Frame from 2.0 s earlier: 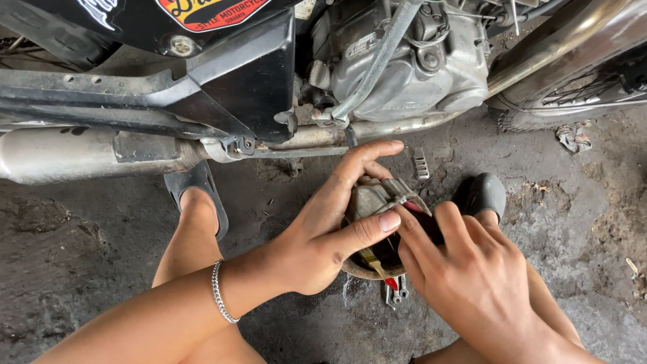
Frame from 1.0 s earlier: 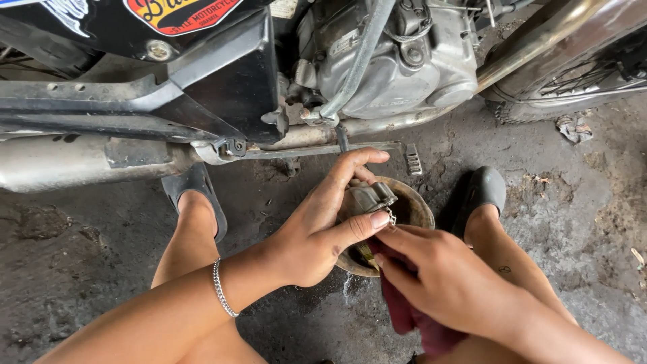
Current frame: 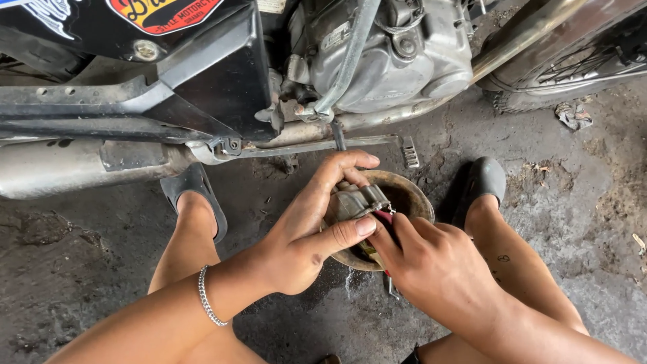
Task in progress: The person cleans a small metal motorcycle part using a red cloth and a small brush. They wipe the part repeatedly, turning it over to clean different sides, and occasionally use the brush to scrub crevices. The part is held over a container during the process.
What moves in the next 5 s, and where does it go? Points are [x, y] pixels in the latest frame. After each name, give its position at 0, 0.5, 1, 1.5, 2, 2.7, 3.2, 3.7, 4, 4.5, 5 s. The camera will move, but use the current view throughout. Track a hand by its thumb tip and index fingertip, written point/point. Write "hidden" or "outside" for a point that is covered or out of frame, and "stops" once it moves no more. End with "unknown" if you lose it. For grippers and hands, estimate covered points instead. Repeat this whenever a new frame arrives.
grey metal carburetor float bowl: [357, 203] [362, 198] [349, 187] [350, 194] [363, 201] [343, 191] [347, 185] [348, 221] [341, 234] [341, 236] [346, 203]
dark red cloth: [384, 220] [366, 252] [395, 264] [415, 244] [376, 247] [385, 284] [393, 245] [366, 251] [371, 266] [365, 252] [365, 247]
left hand: [367, 219]/[376, 165] [371, 217]/[380, 159] [345, 202]/[359, 157] [333, 176]/[360, 151] [370, 217]/[383, 166] [339, 209]/[354, 154] [336, 176]/[352, 129] [378, 190]/[352, 215] [377, 197]/[340, 220] [371, 201]/[345, 223] [375, 193]/[347, 218]
right hand: [396, 234]/[380, 227] [353, 257]/[364, 240] [364, 259]/[360, 235] [401, 248]/[410, 226] [375, 253]/[372, 222] [359, 305]/[340, 213] [376, 278]/[384, 210] [370, 262]/[365, 223] [375, 279]/[349, 245] [387, 240]/[366, 225] [380, 243]/[381, 245]

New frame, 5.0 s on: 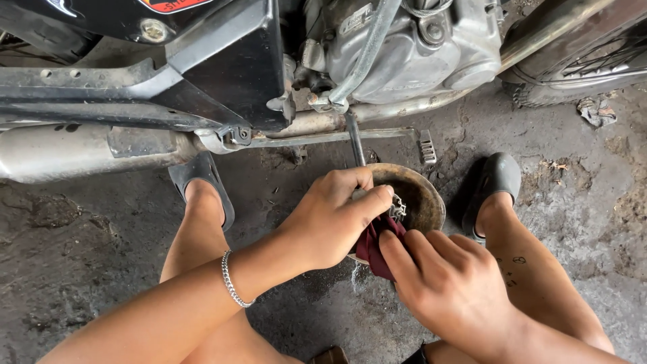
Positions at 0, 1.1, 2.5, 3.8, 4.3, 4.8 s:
grey metal carburetor float bowl: [360, 199] [369, 202] [370, 204] [382, 212] [361, 190] [369, 184]
dark red cloth: [377, 246] [437, 222] [402, 233] [427, 217] [446, 249] [458, 230]
left hand: [390, 190]/[360, 214] [378, 161]/[362, 182] [383, 170]/[376, 189] [406, 218]/[381, 208] [350, 153]/[368, 160] [351, 143]/[377, 150]
right hand: [393, 242]/[395, 244] [431, 234]/[444, 207] [402, 261]/[403, 219] [425, 248]/[408, 236] [428, 255]/[405, 199] [467, 226]/[450, 180]

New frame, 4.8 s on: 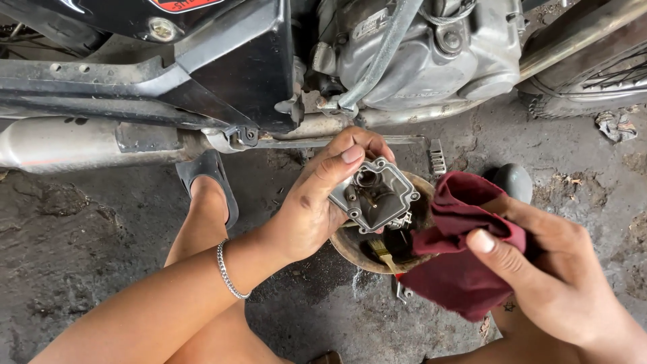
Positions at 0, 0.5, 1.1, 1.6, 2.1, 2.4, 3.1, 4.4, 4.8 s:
grey metal carburetor float bowl: [374, 194] [380, 193] [377, 194] [383, 203] [380, 192] [377, 183] [381, 193] [392, 216] [392, 211]
dark red cloth: [465, 246] [475, 237] [418, 250] [401, 261] [438, 258] [469, 252] [412, 253] [410, 269] [402, 267]
left hand: [358, 151]/[385, 160] [371, 172]/[391, 165] [380, 183]/[396, 166] [396, 204]/[403, 184] [378, 174]/[389, 165] [368, 158]/[379, 155] [387, 177]/[396, 168] [413, 227]/[413, 197] [411, 198]/[400, 212]
right hand: [475, 243]/[459, 194] [465, 248]/[474, 218] [412, 253]/[410, 201] [393, 257]/[399, 223] [421, 270]/[405, 230] [470, 251]/[466, 223] [407, 262]/[397, 210] [392, 268]/[409, 258] [397, 278]/[380, 238]

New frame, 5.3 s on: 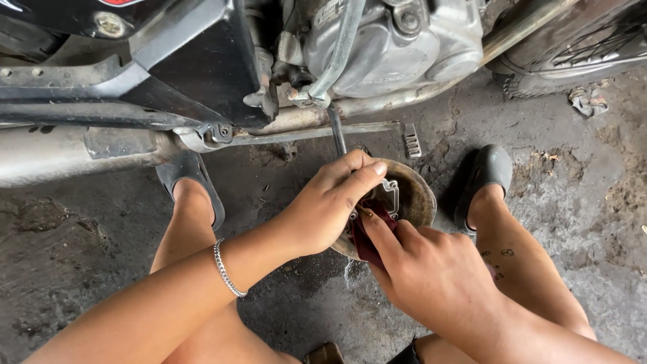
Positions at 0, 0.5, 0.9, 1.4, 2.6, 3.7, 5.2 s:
grey metal carburetor float bowl: [372, 202] [356, 198] [337, 194] [340, 191] [348, 184] [348, 183] [354, 212]
dark red cloth: [368, 241] [395, 264] [418, 228] [372, 233] [378, 227] [411, 209] [379, 225]
left hand: [380, 164]/[364, 191] [358, 161]/[349, 187] [334, 151]/[338, 171] [356, 174]/[363, 175] [361, 175]/[372, 159] [336, 148]/[358, 147] [360, 167]/[375, 204]
right hand: [373, 245]/[374, 221] [352, 274]/[345, 239] [393, 247]/[391, 207] [378, 250]/[368, 211] [371, 248]/[366, 212] [386, 247]/[398, 183] [388, 246]/[378, 219]

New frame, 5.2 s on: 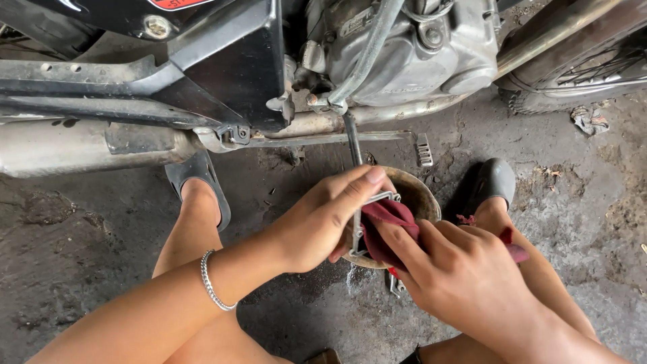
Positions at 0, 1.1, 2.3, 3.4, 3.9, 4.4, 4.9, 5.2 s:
grey metal carburetor float bowl: [369, 215] [364, 214] [369, 214] [341, 216] [359, 211] [334, 197] [346, 203] [350, 202]
dark red cloth: [389, 231] [399, 232] [384, 251] [451, 241] [367, 259] [406, 267] [368, 278] [369, 276]
left hand: [377, 172]/[389, 209] [384, 180]/[365, 213] [375, 184]/[389, 203] [333, 187]/[373, 198] [360, 212]/[387, 209] [321, 172]/[360, 175] [335, 180]/[371, 179] [343, 193]/[377, 186]
right hand: [398, 251]/[389, 224] [405, 239]/[392, 217] [393, 260]/[376, 237] [431, 265]/[433, 241] [369, 279]/[361, 237] [396, 283]/[379, 264] [370, 278]/[351, 236] [357, 265]/[352, 217]

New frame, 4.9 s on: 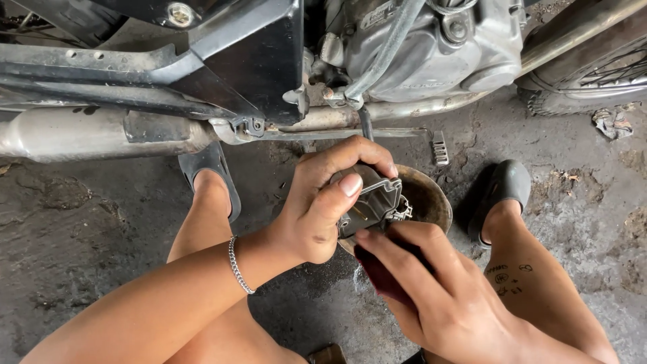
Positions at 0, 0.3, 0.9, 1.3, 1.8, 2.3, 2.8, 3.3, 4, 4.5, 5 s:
grey metal carburetor float bowl: [365, 200] [370, 200] [373, 207] [363, 204] [357, 188] [386, 201] [385, 201] [373, 200] [376, 206] [378, 197] [379, 193]
dark red cloth: [382, 277] [382, 275] [381, 272] [389, 290] [456, 284] [429, 250] [404, 258] [409, 254] [421, 240] [420, 234] [409, 234]
left hand: [356, 176]/[391, 177] [365, 190]/[396, 185] [366, 195]/[397, 191] [349, 187]/[383, 184] [338, 158]/[374, 156] [375, 176]/[405, 175] [376, 208]/[406, 176] [362, 208]/[392, 174] [374, 219]/[401, 183] [368, 195]/[396, 167] [376, 201]/[397, 166]
right hand: [383, 277]/[366, 235] [370, 263]/[367, 215] [369, 260]/[360, 223] [353, 294]/[343, 239] [434, 250]/[443, 223] [410, 265]/[397, 238] [387, 263]/[413, 267] [392, 270]/[391, 247] [387, 256]/[384, 224] [403, 247]/[414, 224] [387, 254]/[384, 216]

